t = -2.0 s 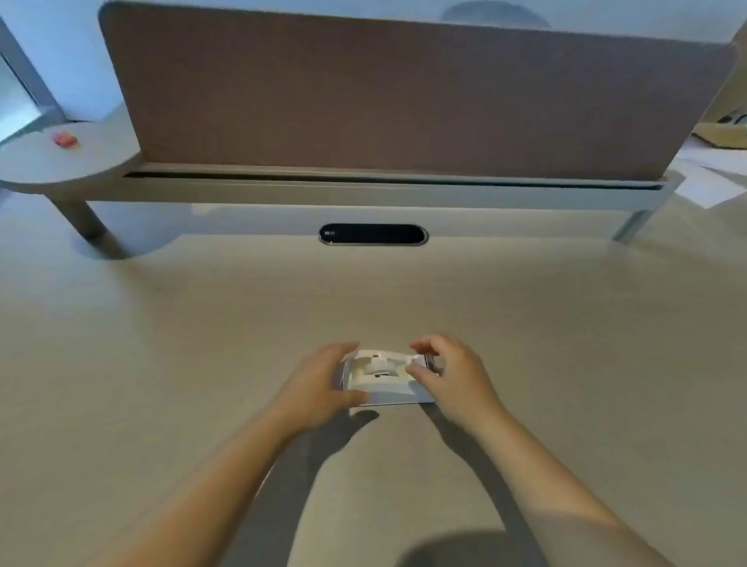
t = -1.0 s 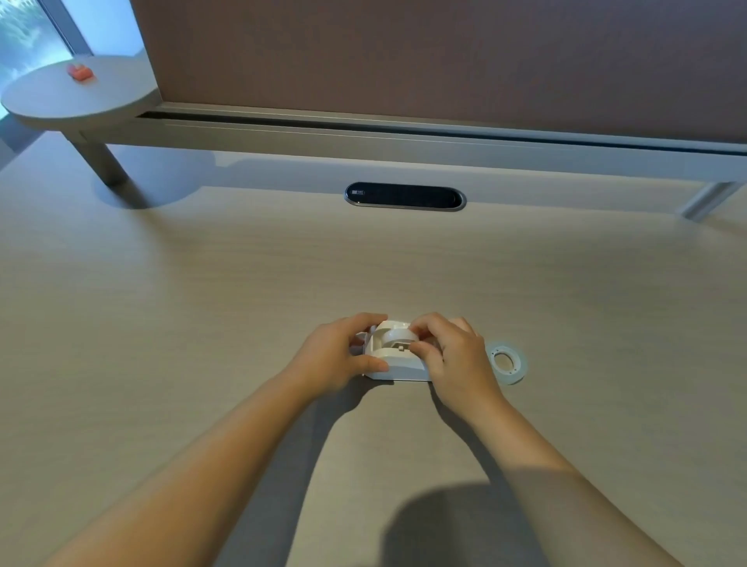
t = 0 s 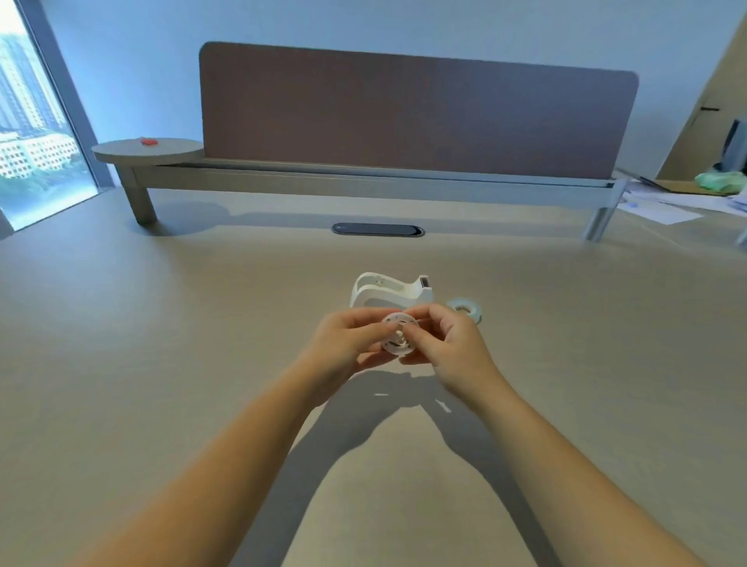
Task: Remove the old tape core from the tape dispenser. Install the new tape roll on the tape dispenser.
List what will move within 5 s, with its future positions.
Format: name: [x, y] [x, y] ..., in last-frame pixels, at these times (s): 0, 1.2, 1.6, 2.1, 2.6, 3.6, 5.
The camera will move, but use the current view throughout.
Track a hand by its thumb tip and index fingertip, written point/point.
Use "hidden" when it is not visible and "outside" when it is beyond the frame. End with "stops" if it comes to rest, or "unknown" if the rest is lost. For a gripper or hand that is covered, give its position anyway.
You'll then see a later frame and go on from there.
empty white tape core ring: [399, 333] [447, 350] stops
small white plastic spindle: [399, 334] [420, 317] [400, 326] [412, 329] stops
new clear tape roll: [463, 311] [466, 307] [422, 317] [411, 327] stops
left hand: [400, 321]/[415, 318] [421, 310]/[427, 304] [393, 303]/[416, 313] [405, 316]/[419, 319] [407, 315]/[425, 318] [406, 312]/[422, 314] [405, 309]/[419, 319]
right hand: [396, 317]/[391, 319] [453, 313]/[471, 287] [405, 333]/[417, 288] [396, 343]/[403, 294] [397, 342]/[407, 291] [405, 324]/[403, 317] [401, 329]/[399, 325]

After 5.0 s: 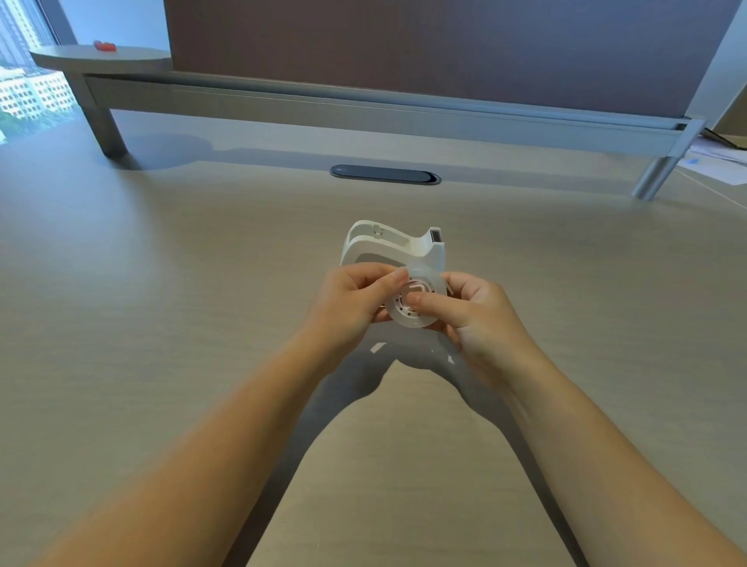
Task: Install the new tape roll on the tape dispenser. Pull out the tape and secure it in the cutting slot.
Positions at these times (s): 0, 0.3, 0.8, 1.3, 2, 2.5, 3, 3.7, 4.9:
small white plastic spindle: [414, 298] [423, 291] [420, 289] [417, 289] [416, 286] [401, 259] [374, 219] [377, 237] [381, 238]
new clear tape roll: [417, 297] [425, 289] [421, 286] [419, 286] [417, 282] [401, 253] [376, 218] [379, 235] [380, 234]
left hand: [406, 269]/[425, 283] [415, 262]/[422, 278] [408, 269]/[424, 276] [404, 272]/[424, 275] [400, 270]/[419, 266] [392, 241]/[403, 228] [369, 205]/[374, 199] [373, 226]/[372, 216] [372, 208]/[375, 212]
right hand: [399, 296]/[397, 290] [410, 282]/[409, 281] [412, 278]/[410, 276] [415, 285]/[418, 278] [413, 282]/[416, 271] [412, 251]/[417, 228] [396, 243]/[407, 215] [390, 245]/[397, 224] [382, 209]/[397, 219]

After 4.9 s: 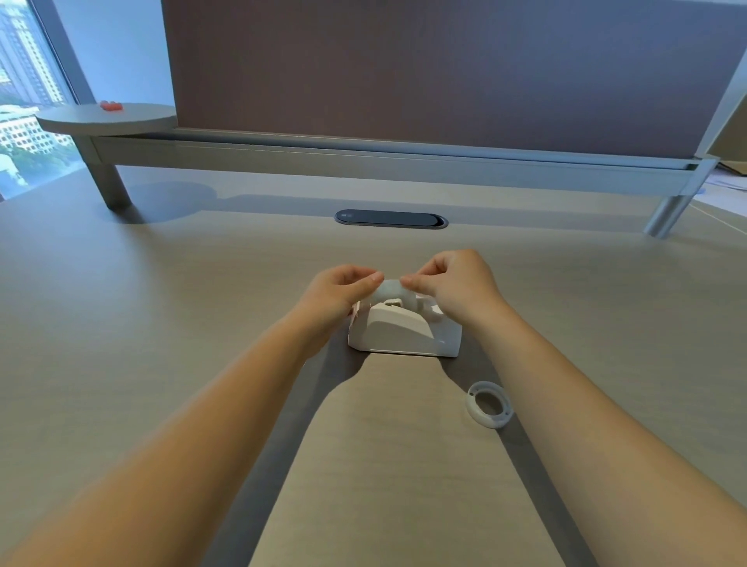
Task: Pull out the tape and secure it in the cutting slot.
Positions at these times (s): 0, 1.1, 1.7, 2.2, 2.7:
left hand: [383, 272]/[385, 273] [395, 310]/[386, 280] stops
right hand: [395, 273]/[411, 287] [423, 266]/[425, 267] [443, 287]/[466, 292] [448, 300]/[468, 307] [451, 318]/[453, 317]

